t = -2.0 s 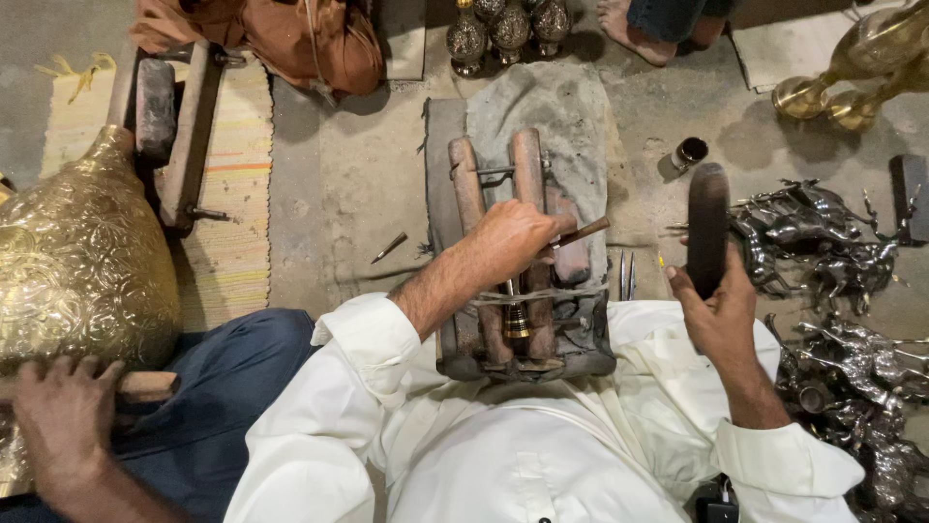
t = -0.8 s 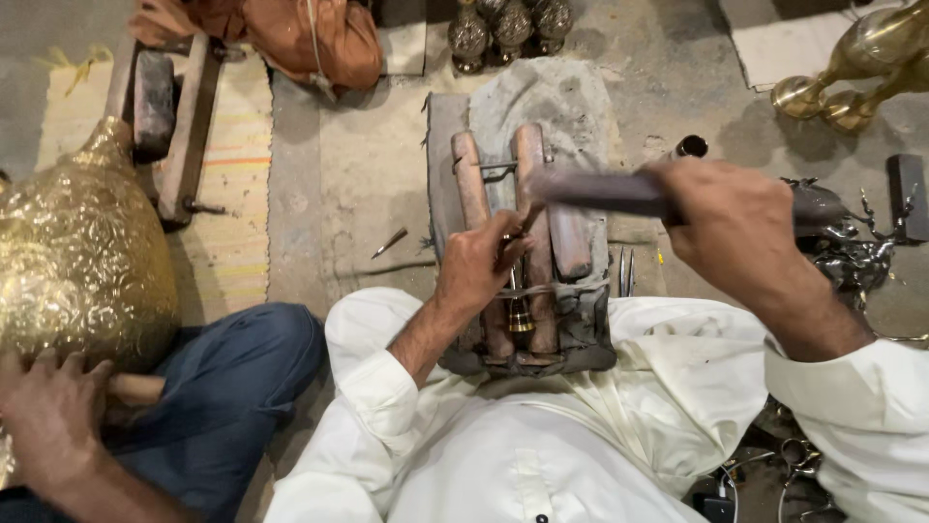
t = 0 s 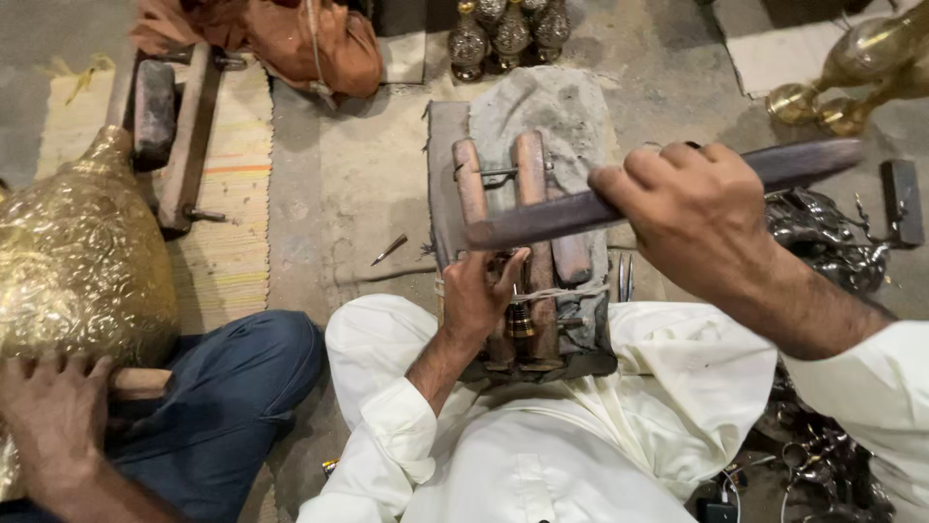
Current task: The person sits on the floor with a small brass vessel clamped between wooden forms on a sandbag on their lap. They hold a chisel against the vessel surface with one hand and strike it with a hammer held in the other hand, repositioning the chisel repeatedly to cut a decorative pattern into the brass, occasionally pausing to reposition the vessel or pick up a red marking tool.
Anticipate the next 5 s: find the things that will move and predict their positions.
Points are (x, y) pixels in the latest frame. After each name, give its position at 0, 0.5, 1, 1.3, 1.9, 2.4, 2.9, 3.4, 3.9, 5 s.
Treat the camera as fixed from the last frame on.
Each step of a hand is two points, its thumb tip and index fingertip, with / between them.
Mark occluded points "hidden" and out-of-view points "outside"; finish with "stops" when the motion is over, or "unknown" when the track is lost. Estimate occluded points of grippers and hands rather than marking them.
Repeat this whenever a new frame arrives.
dark wooden striking stick: (665, 195) (645, 219) (678, 231) (674, 250) (683, 240) (689, 228) (672, 179) (631, 145) (637, 151) (614, 339)
metal engraving chisel: (496, 263) (513, 233) (555, 234) (564, 241) (542, 232) (526, 233) (500, 237) (482, 241) (468, 244) hidden
grey sandbag with wooden clamp: (521, 243) (521, 243) (521, 243) (521, 243) (521, 243) (521, 243) (521, 243) (521, 243) (521, 243) (517, 224)
left hand: (523, 255)/(502, 240) (527, 242)/(521, 214) (530, 246)/(552, 225) (545, 258)/(559, 234) (531, 250)/(538, 224) (529, 246)/(531, 220) (515, 247)/(503, 231) (504, 248)/(491, 241) (490, 247)/(478, 236) (464, 273)/(475, 259)
right hand: (619, 187)/(614, 171) (637, 256)/(636, 214) (689, 250)/(682, 199) (690, 275)/(691, 229) (666, 254)/(691, 223) (681, 241)/(661, 196) (641, 179)/(615, 155) (572, 165)/(546, 138) (591, 167)/(550, 138) (572, 343)/(578, 320)

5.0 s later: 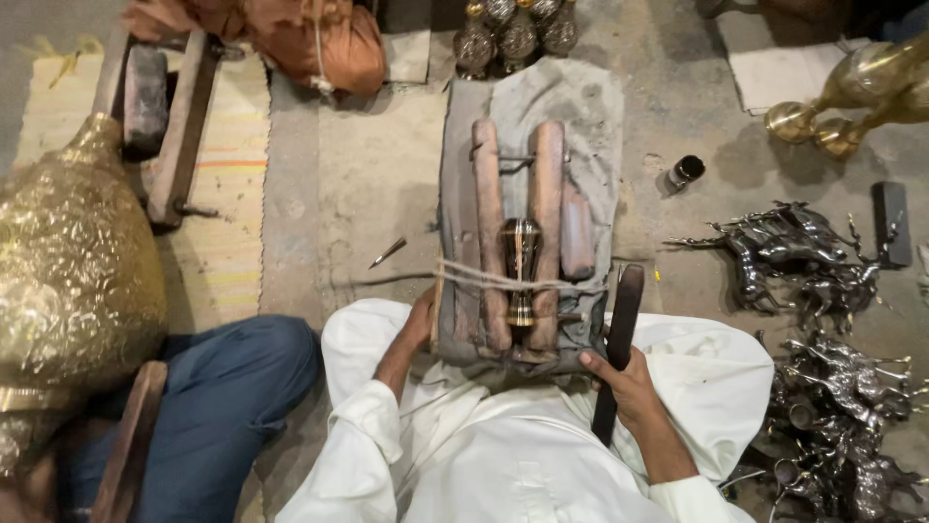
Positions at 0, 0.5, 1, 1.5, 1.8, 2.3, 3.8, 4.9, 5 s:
dark wooden striking stick: (618, 349) (666, 307) (525, 220) (617, 249) (620, 265) (673, 241) (687, 229) (651, 261) (663, 250)
metal engraving chisel: hidden (408, 291) (398, 274) (485, 233) (502, 248) (500, 278) (559, 234) (543, 233) (542, 232)
left hand: (466, 278)/(476, 265) (414, 279)/(427, 284) (421, 286)/(417, 272) (506, 252)/(495, 231) (521, 256)/(509, 240) (520, 271)/(509, 251) (538, 250)/(551, 230) (531, 251)/(542, 221) (529, 252)/(542, 224)
right hand: (576, 352)/(581, 328) (618, 321)/(633, 298) (509, 258)/(527, 233) (605, 263)/(593, 245) (627, 301)/(630, 255) (656, 227)/(635, 204) (693, 263)/(699, 211) (639, 299)/(648, 275) (653, 278)/(677, 253)

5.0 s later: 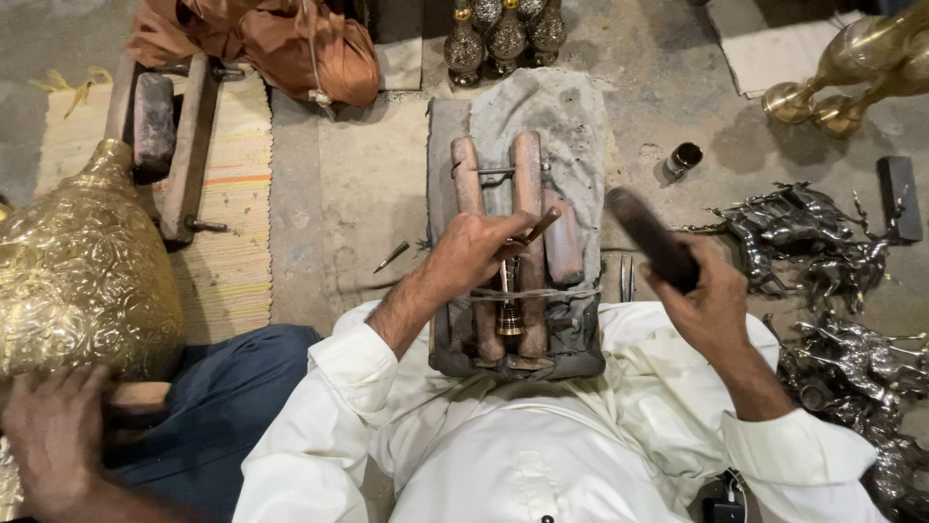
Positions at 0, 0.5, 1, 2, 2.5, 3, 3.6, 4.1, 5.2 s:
dark wooden striking stick: (656, 243) (660, 204) (651, 157) (632, 176) (653, 190) (695, 215) (645, 239) (514, 215) (675, 192)
metal engraving chisel: (534, 231) (523, 236) (486, 241) (480, 273) (508, 236) (534, 246) (497, 229) (440, 243) (509, 238)
left hand: (522, 252)/(533, 224) (525, 251)/(520, 224) (507, 247)/(494, 234) (501, 260)/(485, 247) (517, 250)/(506, 230) (514, 263)/(531, 234) (508, 239)/(505, 214) (461, 262)/(451, 237) (520, 250)/(510, 222)
right hand: (647, 271)/(670, 245) (673, 219)/(669, 176) (609, 157)/(591, 143) (570, 198)/(558, 174) (642, 193)/(622, 156) (683, 224)/(666, 184) (655, 262)/(653, 220) (505, 254)/(516, 230) (647, 190)/(634, 176)

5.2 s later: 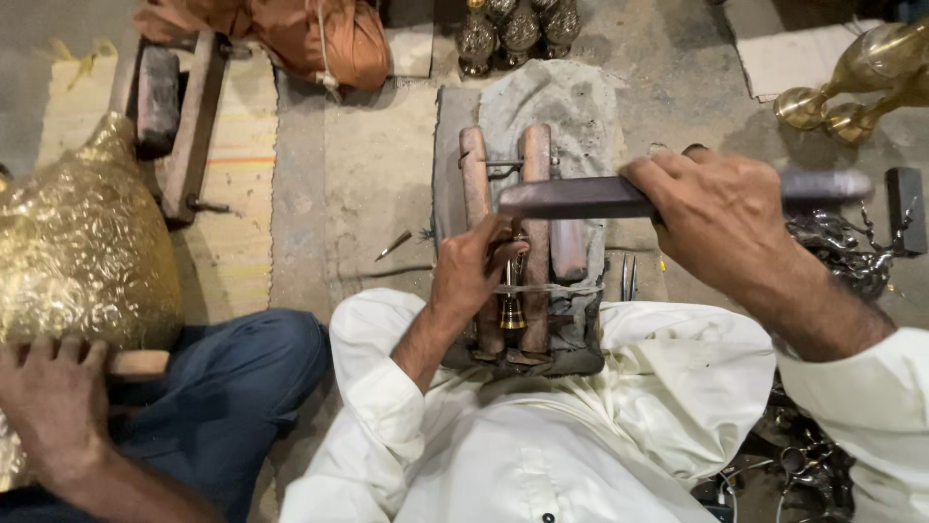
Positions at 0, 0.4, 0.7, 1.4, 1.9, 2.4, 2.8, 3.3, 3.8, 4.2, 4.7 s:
dark wooden striking stick: (682, 193) (680, 182) (690, 198) (700, 177) (665, 218) (659, 155) (619, 152) (601, 164) (687, 169) (673, 183) (671, 194)
metal engraving chisel: (512, 232) (508, 231) (521, 234) (533, 237) (512, 232) (494, 235) (472, 244) (482, 253) (502, 244) (520, 236) (527, 244)
left hand: (523, 245)/(514, 216) (526, 245)/(507, 227) (529, 246)/(522, 220) (524, 256)/(525, 231) (520, 250)/(516, 224) (510, 247)/(501, 232) (502, 251)/(484, 242) (505, 258)/(492, 244) (520, 255)/(503, 243) (526, 256)/(513, 232) (528, 262)/(528, 236)
right hand: (654, 189)/(642, 175) (647, 183)/(639, 163) (673, 200)/(661, 177) (687, 208)/(713, 182) (689, 235)/(683, 199) (628, 160)/(601, 137) (572, 171)/(552, 140) (583, 164)/(574, 139) (644, 167)/(633, 158) (666, 194)/(653, 173) (692, 220)/(685, 175)

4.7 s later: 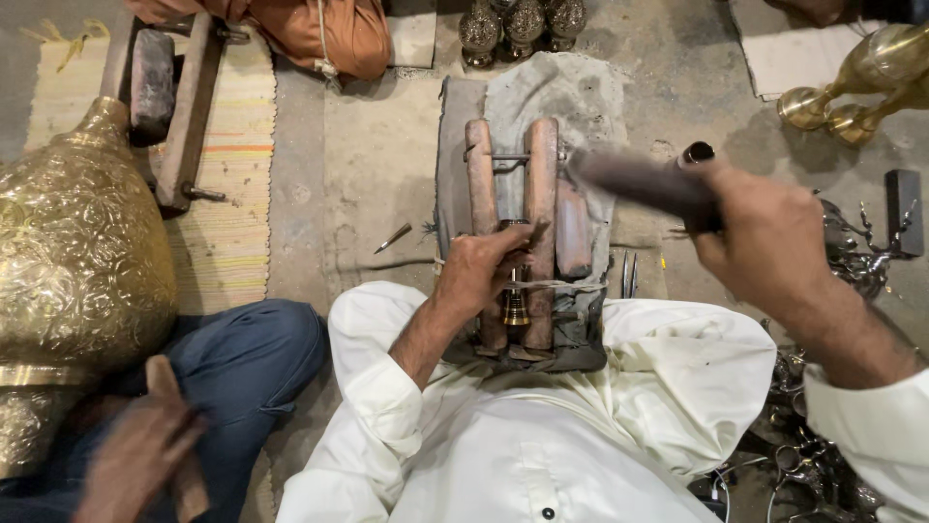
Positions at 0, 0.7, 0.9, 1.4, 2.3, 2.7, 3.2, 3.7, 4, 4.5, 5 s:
dark wooden striking stick: (675, 192) (697, 250) (647, 191) (619, 143) (592, 202) (654, 218) (683, 207) (651, 144) (657, 174) (624, 171) (701, 168)
metal engraving chisel: (528, 240) (503, 231) (502, 231) (470, 243) (461, 214) (552, 214) (544, 212) (519, 220) (512, 230) (490, 232) (506, 228)
left hand: (529, 257)/(530, 231) (517, 251)/(512, 229) (511, 251)/(508, 231) (505, 252)/(488, 245) (491, 231)/(479, 209) (540, 236)/(546, 205) (539, 228)/(536, 202) (531, 233)/(513, 214) (529, 239)/(507, 230) (513, 236)/(494, 223) (517, 237)/(506, 224)
right hand: (695, 218)/(690, 173) (690, 261)/(679, 225) (661, 200)/(646, 170) (564, 161)/(550, 140) (601, 248)/(606, 217) (648, 247)/(666, 216) (687, 222)/(680, 182) (669, 169)/(666, 129) (646, 173)/(631, 148) (601, 161)/(598, 139) (657, 168)/(634, 156)

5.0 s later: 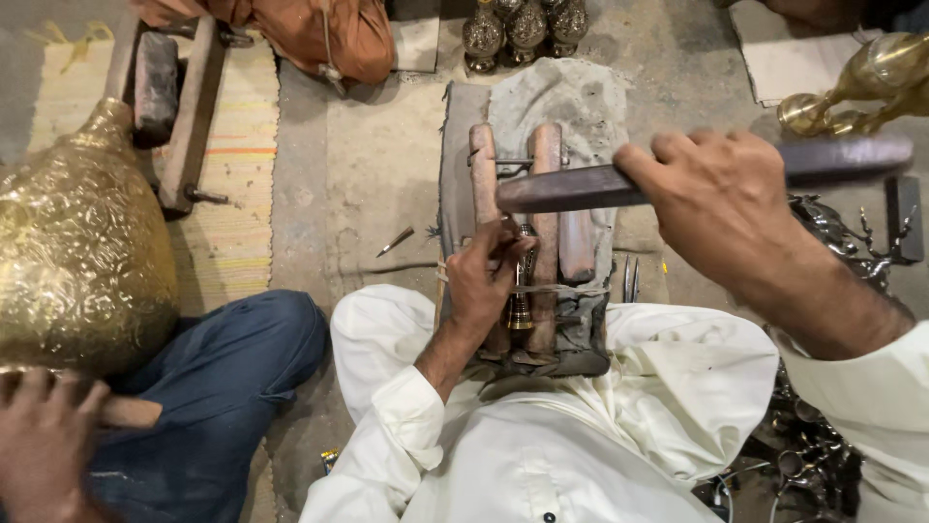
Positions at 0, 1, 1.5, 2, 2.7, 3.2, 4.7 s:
dark wooden striking stick: (704, 174) (701, 219) (694, 186) (626, 156) (623, 182) (698, 185) (662, 263)
metal engraving chisel: (508, 232) (538, 223) (520, 225) (483, 239) (495, 253) (432, 233) (567, 239)
left hand: (519, 242)/(508, 228) (538, 238)/(538, 211) (525, 239)/(514, 213) (513, 241)/(495, 237) (523, 249)/(501, 241) (463, 242)/(447, 228) (544, 254)/(558, 232)
right hand: (659, 173)/(637, 162) (692, 234)/(677, 189) (668, 189)/(649, 155) (594, 166)/(564, 139) (595, 188)/(580, 162) (671, 228)/(695, 196) (674, 293)/(691, 252)

